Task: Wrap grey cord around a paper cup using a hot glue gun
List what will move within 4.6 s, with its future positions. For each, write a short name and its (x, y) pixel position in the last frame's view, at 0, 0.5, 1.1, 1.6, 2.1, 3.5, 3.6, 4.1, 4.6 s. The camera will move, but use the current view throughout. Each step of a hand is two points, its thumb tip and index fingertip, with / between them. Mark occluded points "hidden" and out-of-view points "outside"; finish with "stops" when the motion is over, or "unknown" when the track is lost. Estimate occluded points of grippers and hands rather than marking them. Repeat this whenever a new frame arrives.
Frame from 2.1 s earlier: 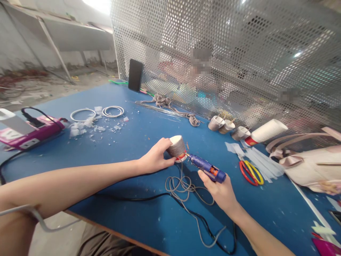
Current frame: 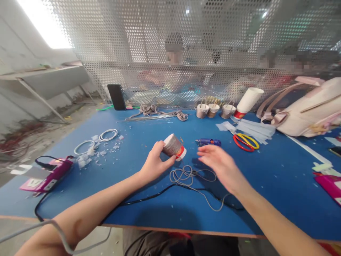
cord-wrapped red and white paper cup: (174, 147) (176, 151) (179, 161) stops
grey cord: (186, 176) (189, 179) (193, 187) (193, 188) (193, 188) stops
left hand: (174, 156)/(168, 153) (176, 160)/(170, 158) (180, 167)/(175, 167) (181, 168)/(176, 167) (182, 168)/(175, 166) (176, 165)/(174, 166) (176, 166)/(174, 166) (182, 168)/(177, 164) (181, 167)/(177, 163)
right hand: (204, 157)/(203, 151) (184, 164)/(187, 165) (188, 166)/(186, 171) (188, 166)/(188, 170) (189, 167)/(189, 170) (189, 164)/(191, 167) stops

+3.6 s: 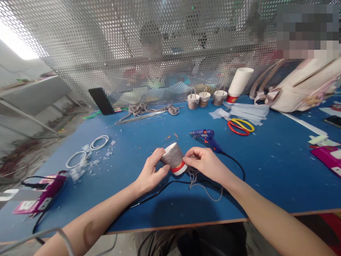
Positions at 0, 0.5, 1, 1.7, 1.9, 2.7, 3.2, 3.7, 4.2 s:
cord-wrapped red and white paper cup: (174, 158) (175, 159) (174, 159) (173, 155) (174, 157) (182, 143) (180, 146) (179, 148) (177, 150)
grey cord: (194, 178) (194, 179) (194, 179) (191, 180) (188, 182) (184, 171) stops
left hand: (169, 165)/(168, 164) (176, 165)/(171, 161) (175, 164)/(171, 161) (162, 157)/(166, 160) (162, 156)/(168, 155) (152, 141)/(155, 141) (155, 142)/(157, 142) (157, 146)/(161, 145) (158, 152)/(165, 152)
right hand: (183, 159)/(185, 163) (184, 158)/(185, 163) (183, 158)/(186, 162) (177, 164)/(178, 150) (174, 172)/(175, 152) (182, 154)/(184, 143) (180, 158)/(181, 145) (180, 160)/(181, 146) (177, 162)/(180, 149)

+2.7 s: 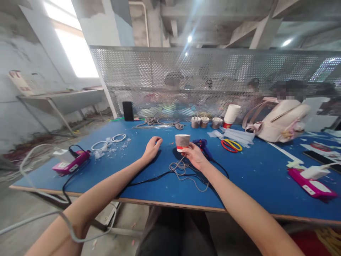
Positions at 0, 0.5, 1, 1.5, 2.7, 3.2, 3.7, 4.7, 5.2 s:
grey cord: (182, 169) (182, 169) (182, 169) (182, 169) (182, 169) (182, 169) (182, 169) (181, 164) (184, 162)
left hand: (161, 140)/(163, 141) (162, 141)/(164, 143) (163, 145)/(166, 145) (164, 148)/(168, 149) (169, 136)/(170, 135) (181, 140)/(182, 138) (177, 149)/(179, 138) (178, 148)/(175, 137) (179, 148)/(175, 138)
right hand: (181, 150)/(184, 144) (179, 152)/(182, 146) (179, 154)/(181, 146) (177, 155)/(180, 148) (179, 151)/(183, 144) (180, 153)/(183, 144) (181, 156)/(183, 144) (181, 177)/(182, 175) (197, 150)/(197, 145)

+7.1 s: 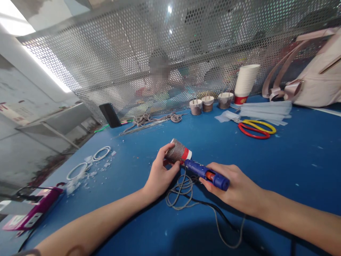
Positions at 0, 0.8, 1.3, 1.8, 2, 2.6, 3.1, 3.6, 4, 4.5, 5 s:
blue hot glue gun: (206, 174) (207, 177) (212, 167) (213, 166) (215, 160) (217, 154) (217, 154) (214, 160) (213, 166) (207, 177) (216, 159)
right hand: (204, 179)/(207, 183) (207, 179)/(211, 184) (206, 174)/(213, 181) (207, 171)/(219, 180) (207, 168)/(219, 178) (210, 162)/(226, 177) (208, 160)/(224, 177) (205, 168)/(223, 182) (205, 173)/(217, 183) (204, 182)/(213, 189) (208, 165)/(222, 178)

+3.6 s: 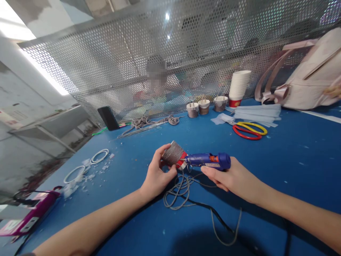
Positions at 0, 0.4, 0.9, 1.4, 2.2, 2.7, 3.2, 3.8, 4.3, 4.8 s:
cord-wrapped red and white paper cup: (175, 155) (175, 155) (176, 155) (175, 155) (172, 155) (172, 151) (172, 154) (177, 166) stops
blue hot glue gun: (209, 161) (208, 166) (203, 177) (211, 159) (208, 145) (211, 148) stops
grey cord: (180, 191) (180, 191) (180, 191) (180, 191) (180, 191) (180, 191) (193, 194) (198, 201) stops
left hand: (175, 165)/(171, 146) (175, 164)/(171, 145) (176, 164)/(172, 146) (175, 165)/(170, 146) (172, 164)/(167, 146) (170, 166)/(165, 148) (170, 166)/(168, 147) (181, 175)/(178, 155) stops
right hand: (201, 168)/(217, 181) (201, 172)/(212, 182) (200, 182)/(209, 188) (203, 165)/(217, 177) (202, 149)/(204, 151) (195, 171)/(195, 161) (184, 174)/(186, 177) (187, 170)/(183, 171) (188, 173)/(187, 175) (189, 174)/(190, 177)

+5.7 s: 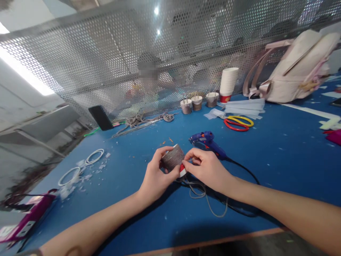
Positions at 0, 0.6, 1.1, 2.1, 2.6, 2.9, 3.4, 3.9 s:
left hand: (177, 165)/(173, 150) (178, 165)/(173, 151) (178, 165)/(173, 151) (168, 159)/(169, 149) (168, 159)/(171, 153) (176, 164)/(175, 146) (176, 163)/(174, 151) (177, 166)/(173, 154)
right hand: (185, 162)/(186, 165) (185, 162)/(186, 165) (185, 162)/(188, 165) (185, 158)/(190, 164) (181, 168)/(181, 156) (182, 167)/(185, 153) (185, 163)/(187, 162) (185, 163)/(188, 169)

